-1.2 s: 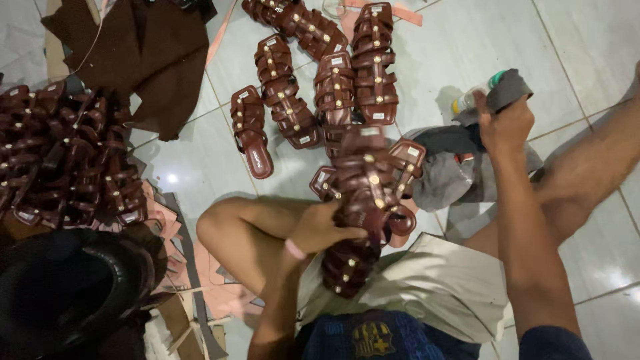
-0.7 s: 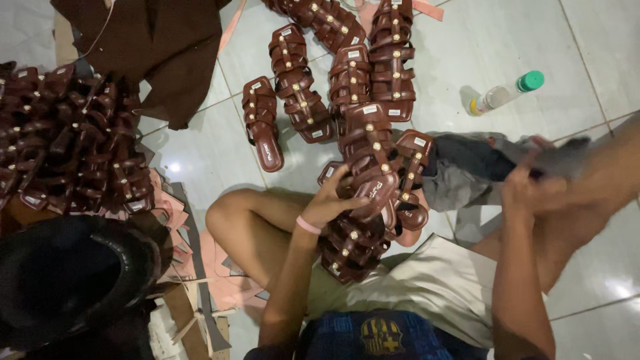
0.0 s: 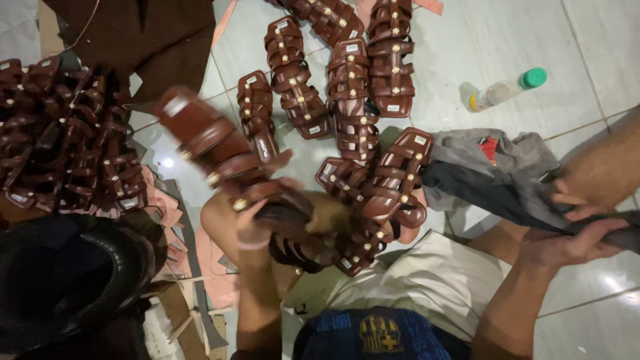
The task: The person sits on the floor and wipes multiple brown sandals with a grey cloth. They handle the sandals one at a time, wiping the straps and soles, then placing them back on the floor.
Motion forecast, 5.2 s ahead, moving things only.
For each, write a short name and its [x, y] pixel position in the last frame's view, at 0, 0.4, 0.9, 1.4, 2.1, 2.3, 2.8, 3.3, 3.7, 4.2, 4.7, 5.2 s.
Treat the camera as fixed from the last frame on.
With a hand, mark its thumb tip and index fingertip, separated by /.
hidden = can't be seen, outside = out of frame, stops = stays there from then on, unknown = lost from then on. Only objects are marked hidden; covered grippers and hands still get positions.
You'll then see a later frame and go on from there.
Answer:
brown studded sandal: [222, 150] [99, 190] [344, 173] [364, 174] [366, 172] [357, 170] [367, 175] [363, 175] stops
grey cloth with red print: [500, 180] [497, 183] [472, 196] [472, 187] [482, 186] [484, 190] [484, 184] [488, 189] [484, 188] [482, 182] stops
brown studded sandal: [300, 228] [310, 182] stops
left hand: [263, 199]/[275, 173] [165, 190]/[80, 222] [293, 198]/[330, 169] [340, 198]/[341, 169] [364, 218]/[346, 176] [352, 192]/[327, 162] [367, 210]/[345, 164] [367, 211]/[345, 167] [371, 230]/[347, 195] [368, 237]/[357, 209] [362, 239]/[360, 210] [361, 242]/[362, 215]
right hand: [620, 221]/[607, 214] [603, 206]/[609, 205] [407, 246]/[416, 249] [369, 207]/[376, 205] [386, 207]/[390, 203] [382, 234]/[382, 225] [384, 216]/[379, 192] [374, 204]/[383, 207] [370, 202]/[373, 195] [368, 191]/[376, 193] [381, 199]/[378, 190] [375, 195]/[374, 192]

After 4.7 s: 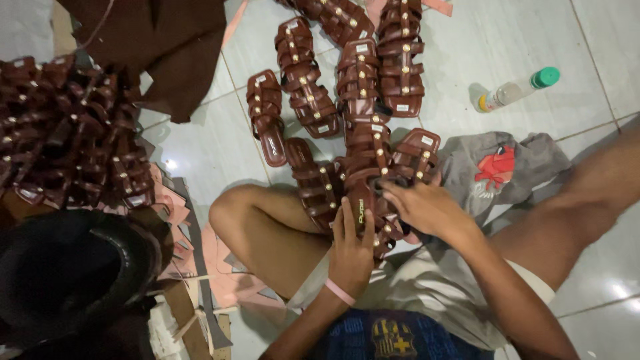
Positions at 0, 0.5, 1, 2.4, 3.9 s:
brown studded sandal: [365, 175] [365, 175] [365, 171] [453, 40] [453, 40]
grey cloth with red print: [490, 180] [490, 181] [493, 180] [501, 198] [501, 172]
clear bottle with green cap: [517, 90] [517, 90] [517, 90] [517, 90] [564, 82]
left hand: [369, 239]/[367, 210] [368, 242]/[369, 214] [373, 239]/[370, 216] [479, 146]/[455, 91] [312, 224]/[313, 181]
right hand: [386, 199]/[383, 191] [380, 196]/[379, 193] [382, 201]/[379, 194] [531, 198]/[519, 208] [616, 96]/[618, 99]

